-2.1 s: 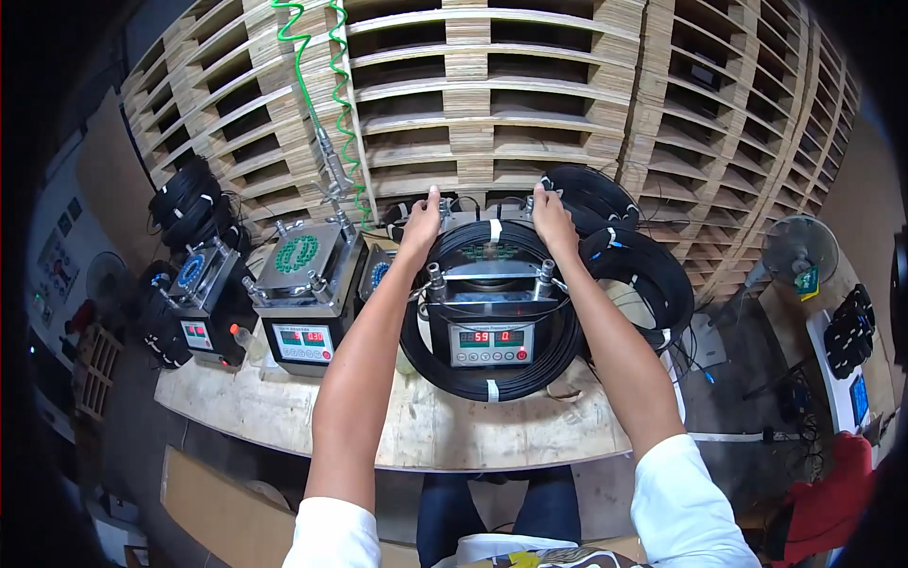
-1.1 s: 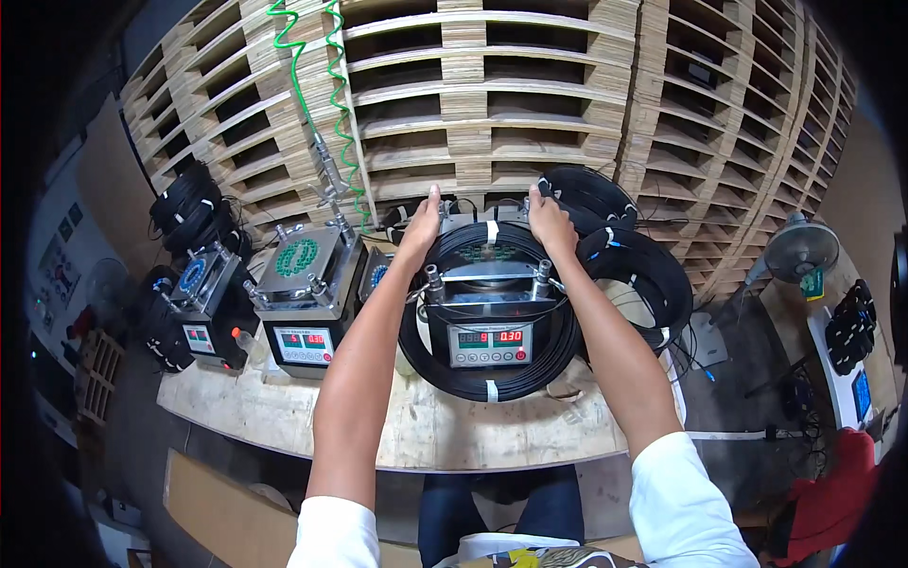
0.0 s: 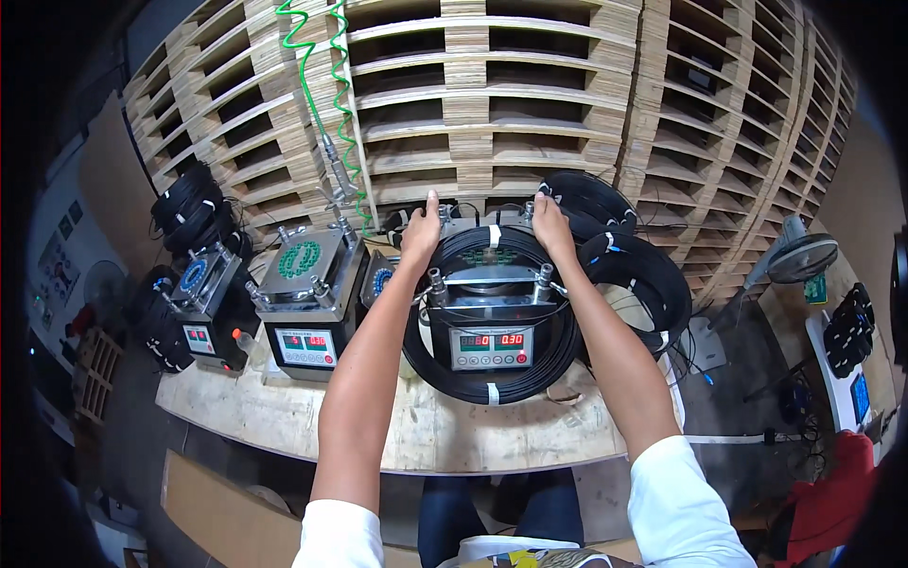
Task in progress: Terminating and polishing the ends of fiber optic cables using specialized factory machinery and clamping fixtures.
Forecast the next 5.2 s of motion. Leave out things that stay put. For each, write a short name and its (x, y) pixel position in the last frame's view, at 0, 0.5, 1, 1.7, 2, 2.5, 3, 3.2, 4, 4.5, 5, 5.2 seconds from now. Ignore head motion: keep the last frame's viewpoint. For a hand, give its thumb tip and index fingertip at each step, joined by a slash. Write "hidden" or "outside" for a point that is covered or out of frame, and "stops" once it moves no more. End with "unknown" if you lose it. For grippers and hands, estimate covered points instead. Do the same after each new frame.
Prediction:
left hand: (434, 192)/(422, 210) (433, 192)/(424, 210) (422, 193)/(417, 215) (433, 194)/(424, 212) (424, 202)/(430, 215) (454, 201)/(454, 211) (448, 194)/(464, 207) (435, 194)/(460, 211) (426, 291)/(416, 291) (464, 304)/(449, 298) (474, 289)/(425, 229) (470, 293)/(434, 235)
right hand: (540, 192)/(541, 200) (544, 186)/(550, 210) (534, 195)/(527, 207) (513, 214)/(507, 206) (540, 190)/(538, 187) (562, 217)/(566, 206) (553, 216)/(559, 203) (547, 216)/(551, 203) (556, 214)/(560, 201) (556, 214)/(559, 203) (556, 250)/(559, 241) (561, 283)/(573, 282)

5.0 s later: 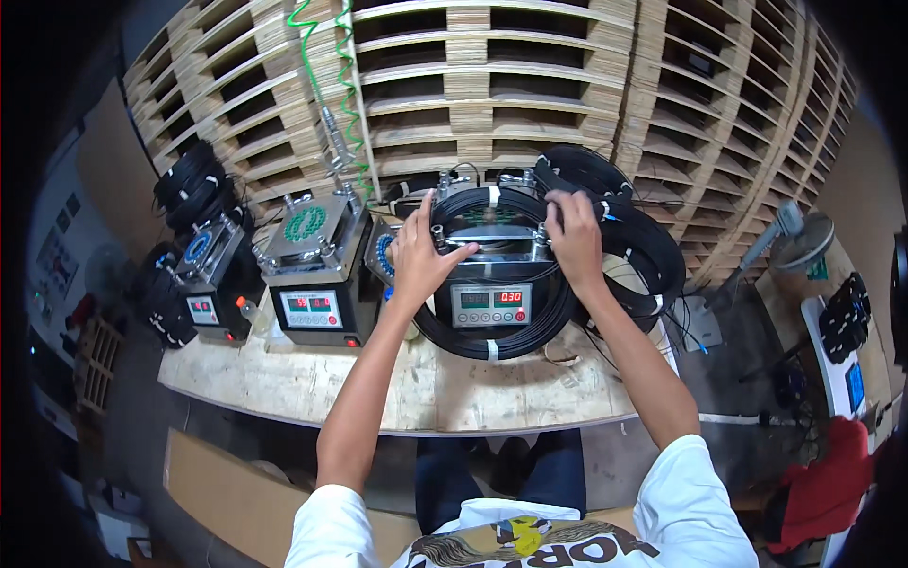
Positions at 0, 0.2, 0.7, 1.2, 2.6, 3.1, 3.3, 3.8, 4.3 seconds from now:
left hand: (473, 248)/(427, 190) (470, 252)/(435, 196) (463, 259)/(443, 207) (468, 259)/(446, 211) (460, 251)/(440, 211) (468, 181)/(473, 177) (472, 187)/(476, 184) (481, 187)/(475, 185) (420, 184)/(420, 166)
right hand: (552, 211)/(555, 202) (557, 243)/(568, 242) (559, 251)/(572, 243) (521, 256)/(531, 253) (493, 181)/(498, 177) (510, 180)/(518, 178) (512, 179)/(520, 178) (513, 180)/(520, 179) (537, 178)/(533, 170)

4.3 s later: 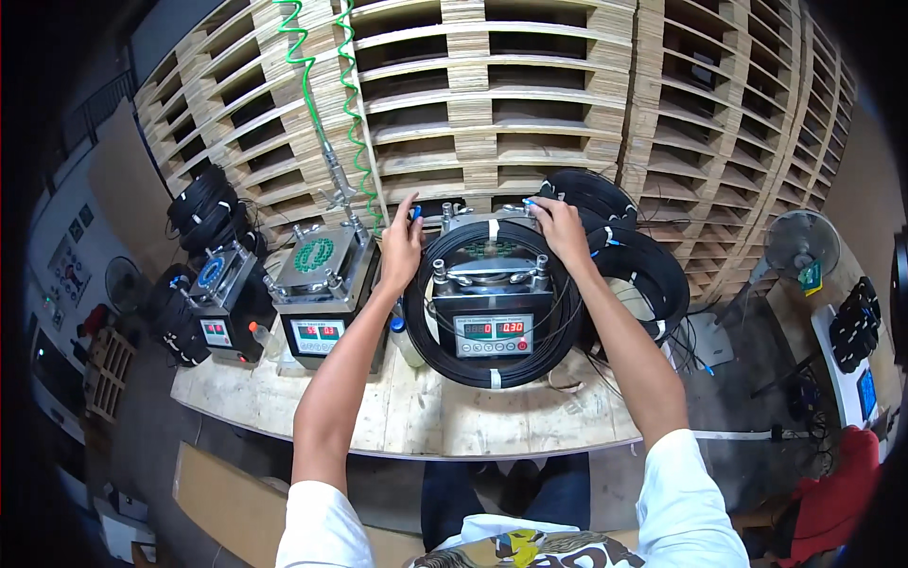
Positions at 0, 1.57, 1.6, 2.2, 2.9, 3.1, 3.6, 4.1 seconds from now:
coil of black fiber optic cable: (492, 302) (501, 292) (501, 296) (495, 442) stops
square metal fixture plate with green connectors: (491, 250) (491, 250) (491, 250) (491, 250) (491, 250) (491, 250) (488, 243) (486, 225)
left hand: (422, 218)/(421, 199) (426, 286)/(407, 217) (425, 294)/(405, 225) (422, 453)/(433, 444) (422, 471)/(446, 464) (406, 469)/(440, 457) (456, 241)/(454, 231) (475, 262)/(465, 229)
right hand: (536, 208)/(533, 200) (568, 280)/(573, 218) (570, 287)/(580, 221) (564, 458)/(554, 434) (574, 479)/(534, 464) (586, 475)/(545, 458) (526, 224)/(533, 237) (524, 193)/(532, 201)

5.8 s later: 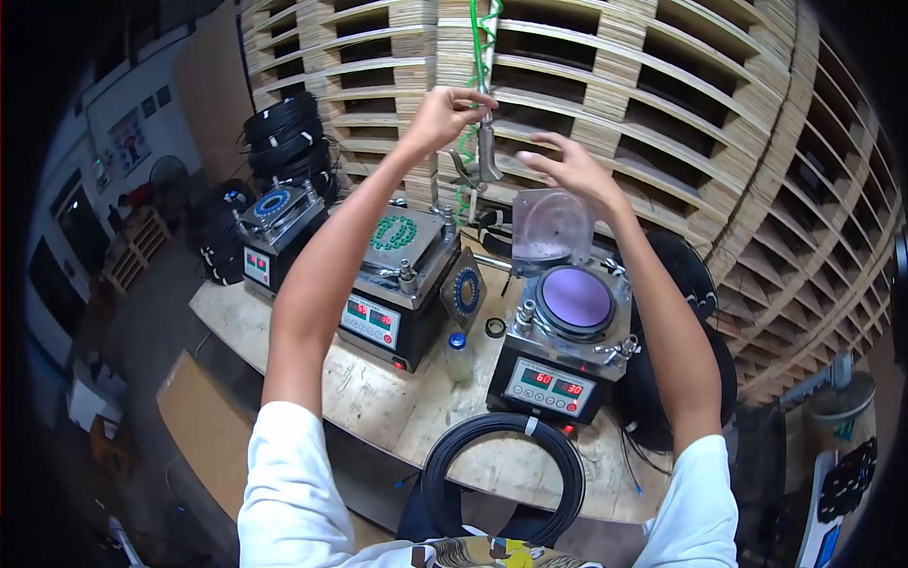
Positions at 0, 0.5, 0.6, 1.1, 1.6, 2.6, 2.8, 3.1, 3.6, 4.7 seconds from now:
metal spray gun on green hose: (482, 151) (638, 263) (646, 278) (639, 300) (599, 292) (643, 254) (663, 283) (690, 320) (691, 337) (636, 295)
round purple polishing pad: (576, 298) (576, 298) (576, 298) (576, 298) (576, 298) (576, 298) (584, 301) (588, 302) (589, 299) (552, 241)
left hand: (493, 114)/(500, 108) (505, 190)/(496, 168) (512, 236)/(500, 212) (521, 258)/(521, 252) (523, 271)/(524, 255) (542, 260)/(526, 241) (574, 314)/(569, 277) (576, 323)/(577, 291) (569, 315)/(591, 313) (555, 274)/(557, 259)
right hand: (525, 157)/(532, 150) (611, 259)/(593, 228) (612, 279)/(600, 253) (618, 292)/(621, 272) (581, 279)/(585, 255) (619, 251)/(622, 222) (639, 281)/(645, 252) (660, 316)/(668, 287) (654, 330)/(664, 300) (610, 288)/(623, 266)

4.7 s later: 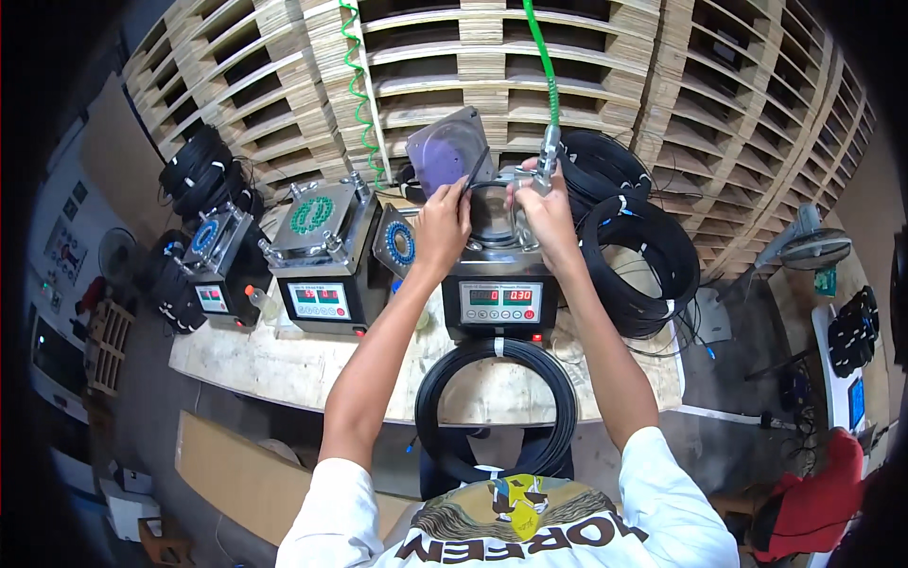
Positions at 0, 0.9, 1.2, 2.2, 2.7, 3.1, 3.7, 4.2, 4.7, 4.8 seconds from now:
metal spray gun on green hose: (538, 182) (560, 148) (598, 141) (359, 97) (353, 115) (339, 153) (332, 148) stops
round purple polishing pad: (450, 165) (440, 166) (494, 207) stops
clear plastic bottle with blue cap: (418, 311) (418, 311) (418, 311) (418, 311) (418, 311) (418, 311) (409, 298) (483, 164) (530, 196) (533, 197)
left hand: (466, 195)/(464, 180) (469, 197)/(478, 178) (482, 236)/(497, 218) (375, 42)/(378, 47) (357, 78)/(355, 81) (360, 135)/(358, 120) (423, 299)/(406, 273) (483, 171)/(465, 143) (434, 191)/(417, 178) (445, 194)/(436, 183)
right hand: (519, 188)/(526, 164) (551, 160)/(551, 132) (580, 146)/(581, 125) (527, 182)/(526, 176) (558, 203)/(552, 193) (557, 200)/(550, 190) (553, 193)/(551, 182) (482, 195)/(491, 153) (546, 218)/(539, 175) (547, 214)/(536, 176)

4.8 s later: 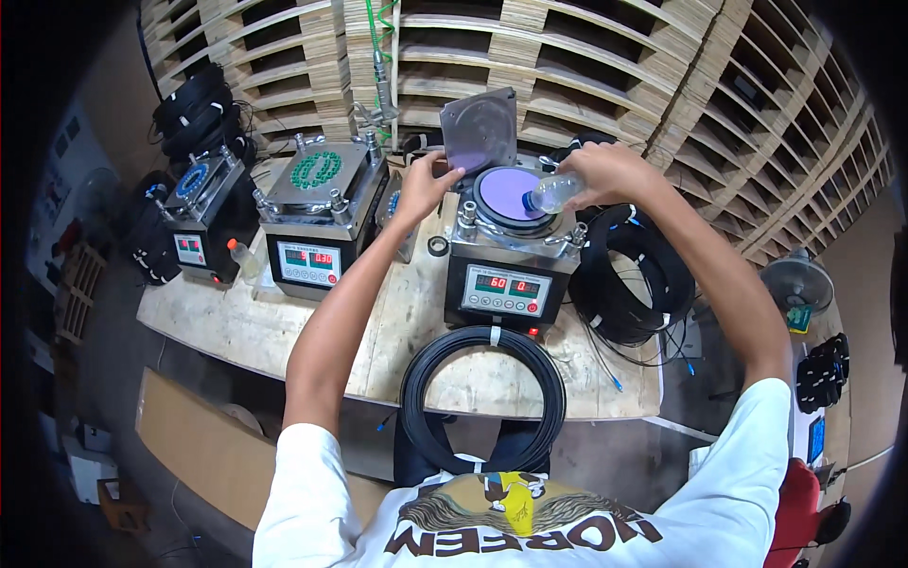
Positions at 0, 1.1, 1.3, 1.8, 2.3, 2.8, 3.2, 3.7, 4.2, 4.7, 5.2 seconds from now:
square metal fixture plate with green connectors: (480, 132) (481, 130) (477, 132) (479, 130) (479, 136) (479, 136) (479, 136) (525, 131) (555, 152) (544, 178) (539, 193)
clear plastic bottle with blue cap: (559, 192) (512, 162) (543, 162) (526, 164) (516, 151) (397, 275) (401, 280) (406, 288) stops
left hand: (462, 171)/(452, 159) (461, 173)/(456, 168) (460, 172)/(456, 167) (462, 173)/(456, 168) (519, 152)/(497, 116) (411, 274)/(383, 255) (420, 235)/(390, 202) (467, 163)/(470, 151) (481, 156)/(468, 130) (475, 186)/(472, 168) (475, 198)/(467, 187)
right hand: (570, 211)/(563, 171) (532, 177)/(521, 151) (557, 178)/(548, 154) (539, 180)/(538, 154) (521, 178)/(526, 135) (567, 201)/(566, 179) (569, 202)/(565, 178) (548, 136)/(540, 136) (574, 155)/(573, 152) (557, 180)/(551, 177) (553, 195)/(555, 193)

